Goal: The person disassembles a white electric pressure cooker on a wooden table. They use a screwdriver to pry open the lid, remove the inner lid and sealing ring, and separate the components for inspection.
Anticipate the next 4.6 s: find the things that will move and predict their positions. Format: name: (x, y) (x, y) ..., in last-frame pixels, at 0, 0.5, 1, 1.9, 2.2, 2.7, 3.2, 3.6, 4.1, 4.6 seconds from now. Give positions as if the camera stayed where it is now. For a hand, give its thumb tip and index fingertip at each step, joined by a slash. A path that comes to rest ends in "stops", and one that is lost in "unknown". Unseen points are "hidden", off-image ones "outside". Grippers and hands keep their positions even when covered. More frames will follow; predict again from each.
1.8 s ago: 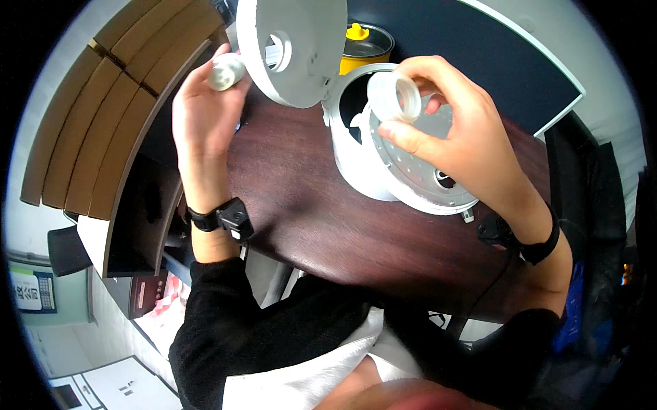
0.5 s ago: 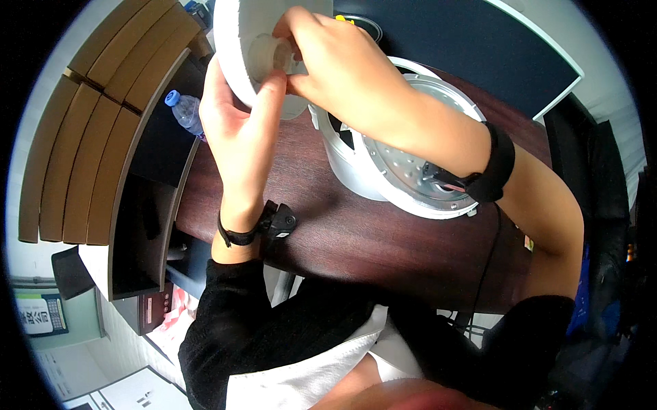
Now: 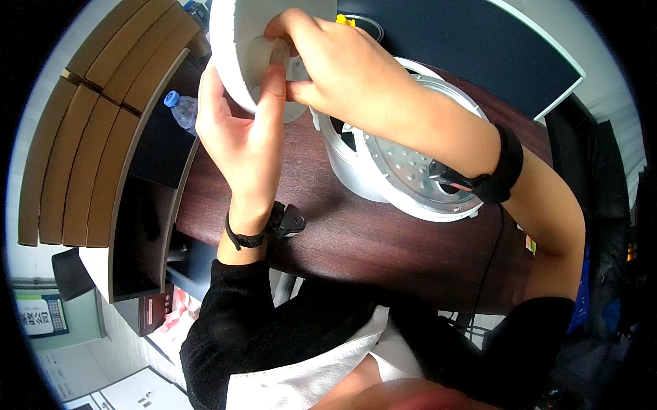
white hinged cooker lid: (257, 49) (252, 47) (252, 48) (254, 52) (260, 52) (253, 51) (255, 51) (258, 50) (265, 52) (269, 56)
translucent white silicone sealing ring: (269, 57) (265, 55) (265, 55) (262, 60) (272, 58) (262, 56) (263, 58) (267, 61) (277, 56) (289, 56)
left hand: (280, 68)/(250, 50) (275, 69)/(245, 44) (269, 68)/(242, 43) (282, 87)/(244, 43) (297, 84)/(252, 41) (277, 71)/(244, 44) (271, 71)/(241, 46) (275, 74)/(240, 40) (234, 78)/(231, 37) (230, 70)/(233, 39)
right hand: (277, 77)/(285, 41) (276, 67)/(285, 33) (288, 65)/(286, 28) (284, 61)/(284, 35) (293, 60)/(284, 38) (273, 53)/(277, 33) (258, 47)/(280, 26) (261, 45)/(276, 25) (262, 53)/(286, 37) (273, 60)/(294, 39)

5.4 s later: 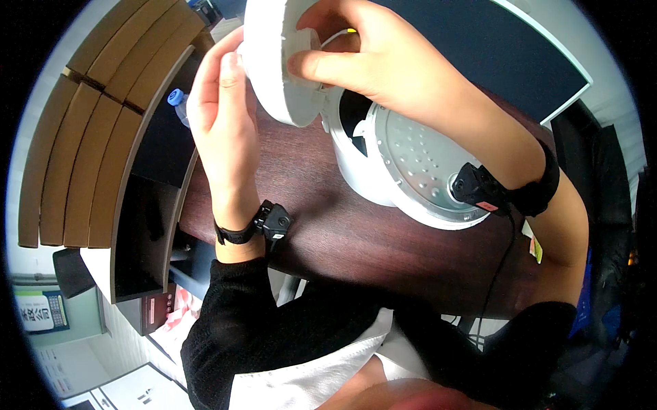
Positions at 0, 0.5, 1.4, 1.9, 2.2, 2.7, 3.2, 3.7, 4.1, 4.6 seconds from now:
white hinged cooker lid: (280, 56) (269, 32) stops
white plastic steam valve: (240, 55) (195, 67) (503, 240) (531, 217) (550, 219) (556, 210) (557, 229) (558, 226) (557, 214) (556, 209)
translucent white silicone sealing ring: (304, 56) (329, 72) (511, 239) (550, 221) (566, 218) (567, 197) (564, 211) (561, 216) (561, 206) (565, 210)
left hand: (229, 62)/(246, 35) (170, 72)/(183, 47) (510, 232)/(517, 195) (535, 231)/(547, 186) (547, 229)/(569, 192) (550, 229)/(569, 178) (540, 250)/(559, 193) (536, 245)/(554, 200) (539, 233)/(558, 182) (539, 230)/(557, 196)
right hand: (296, 68)/(309, 29) (323, 73)/(320, 48) (501, 256)/(528, 208) (551, 233)/(560, 193) (569, 232)/(576, 196) (574, 202)/(567, 189) (557, 245)/(570, 201) (545, 254)/(575, 213) (551, 232)/(576, 209) (551, 229)/(573, 207)

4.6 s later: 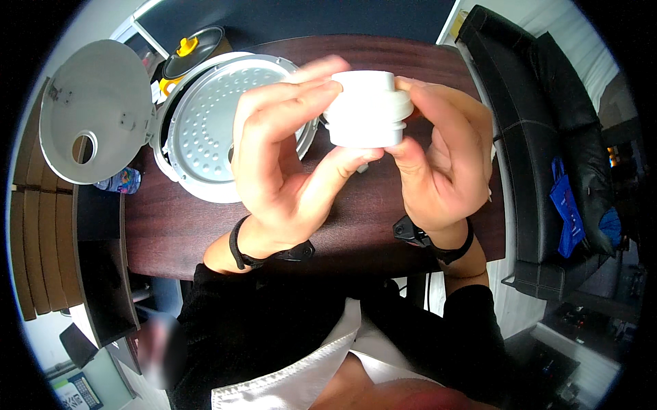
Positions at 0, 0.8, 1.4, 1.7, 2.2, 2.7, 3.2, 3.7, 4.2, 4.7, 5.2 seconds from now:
white plastic steam valve: (364, 113) (382, 112) (394, 116) (388, 116) (387, 143) (389, 141) (385, 139) (401, 144) (364, 135) (372, 139) (380, 141)
translucent white silicone sealing ring: (388, 105) (392, 122) (400, 110) (399, 106) (391, 124) (400, 125) (389, 118) (405, 127) (381, 129) (394, 135) (393, 125)
left hand: (371, 155)/(326, 92) (376, 150)/(346, 81) (376, 154)/(355, 110) (360, 151)/(349, 113) (374, 184)/(396, 129) (376, 157)/(371, 120) (370, 156)/(354, 126) (369, 155)/(369, 135) (345, 115)/(356, 104) (381, 156)/(377, 109) (382, 168)/(381, 103)
right hand: (378, 146)/(405, 93) (395, 157)/(421, 72) (431, 102)/(388, 71) (382, 133)/(382, 76) (363, 180)/(377, 107) (364, 175)/(375, 94) (370, 166)/(379, 91) (385, 181)/(423, 105) (361, 153)/(381, 113) (398, 149)/(417, 112) (400, 133)/(413, 113)

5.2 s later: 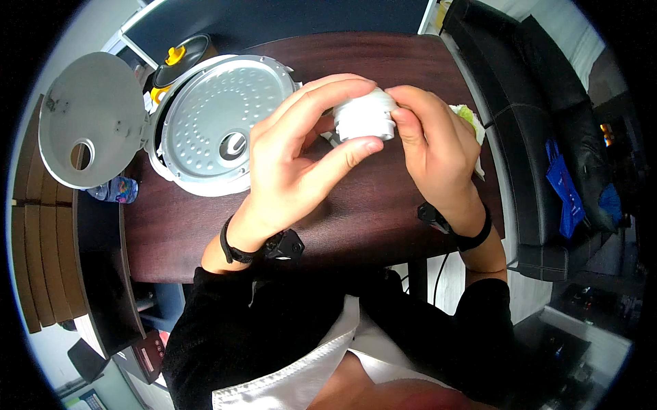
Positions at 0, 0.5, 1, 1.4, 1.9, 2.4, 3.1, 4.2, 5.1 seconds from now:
white plastic steam valve: (364, 120) (378, 147) (392, 151) (391, 174) (384, 172) (385, 163) (376, 186) (370, 164) (370, 164)
translucent white silicone sealing ring: (376, 104) (404, 138) (408, 133) (402, 161) (395, 171) (397, 163) (393, 182) (387, 158) (392, 124)
left hand: (369, 145)/(362, 84) (385, 171)/(389, 106) (386, 154)/(395, 116) (403, 153)/(410, 150) (394, 163)/(392, 160) (393, 158)/(395, 153) (378, 164)/(385, 156) (370, 144)/(386, 148) (378, 122)/(379, 125)
right hand: (384, 112)/(393, 92) (411, 129)/(411, 126) (412, 129)/(408, 135) (404, 167)/(412, 160) (397, 174)/(407, 170) (394, 174)/(402, 171) (397, 191)/(398, 200) (391, 157)/(382, 164) (402, 120)/(407, 125)

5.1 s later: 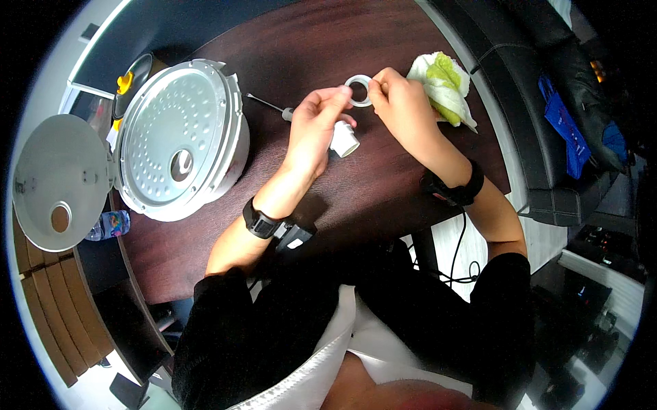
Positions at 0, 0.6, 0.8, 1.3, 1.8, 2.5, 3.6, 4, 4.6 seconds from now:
dimpled metal inner lid: (178, 138) (178, 138) (178, 138) (178, 138) (178, 138) (178, 138) (178, 138) (178, 138) (148, 101)
white plastic steam valve: (344, 139) (343, 128) (350, 137) (342, 129) (318, 136) (338, 128) (245, 112) (221, 92) (163, 185)
translucent white silicone sealing ring: (359, 90) (356, 83) (362, 87) (360, 86) (352, 92) (362, 84) (307, 42) (276, 24) (274, 64)
left hand: (341, 92)/(346, 94) (345, 87)/(349, 82) (355, 95)/(356, 90) (341, 86)/(355, 88) (328, 84)/(347, 93) (319, 86)/(334, 92) (201, 42)/(236, 70) (164, 39)/(203, 54) (132, 140)/(155, 142)
right hand: (370, 83)/(378, 87) (366, 79)/(361, 76) (368, 80)/(358, 76) (375, 85)/(362, 78) (370, 80)/(345, 91) (380, 71)/(363, 76) (254, 46)/(263, 66) (252, 8)/(284, 24) (236, 30)/(246, 48)

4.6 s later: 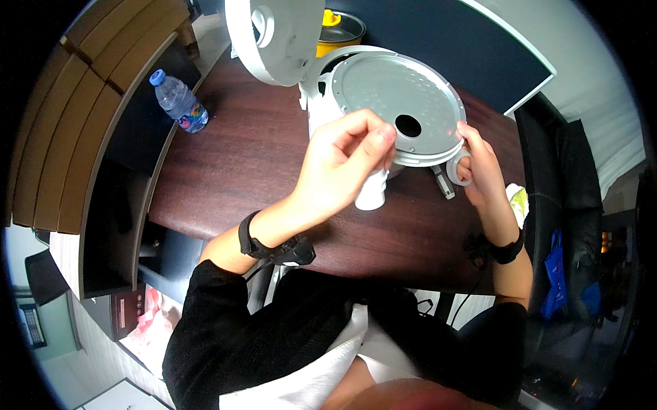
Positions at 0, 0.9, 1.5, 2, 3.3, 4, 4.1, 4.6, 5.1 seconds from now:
white hinged cooker lid: (273, 36) (273, 36) (279, 37) (317, 41) (386, 79) (384, 72) (384, 78) (386, 74) (390, 60)
dimpled metal inner lid: (396, 105) (388, 90) (383, 80) (401, 76) hidden hidden hidden hidden hidden
white plastic steam valve: (372, 190) (285, 155) (271, 116) (278, 117) hidden hidden hidden hidden hidden
translucent white silicone sealing ring: (459, 168) (459, 158) (461, 155) (459, 148) (461, 138) (468, 122) (470, 122) (468, 116) (460, 96)
left hand: (392, 132)/(392, 151) (297, 115)/(270, 91) (300, 77)/(283, 41) (316, 93)/(306, 35) (331, 130)/(357, 78) (327, 120)/(351, 75) (327, 123)/(355, 80) (331, 124)/(355, 77) (345, 127)/(336, 62)
right hand: (460, 121)/(452, 137) (457, 108)/(446, 127) (459, 103)/(446, 131) (454, 98)/(443, 130) (462, 75)/(434, 97) (467, 62)/(448, 87) (463, 66)/(445, 83) (464, 60)/(442, 69) (480, 53)/(455, 64)

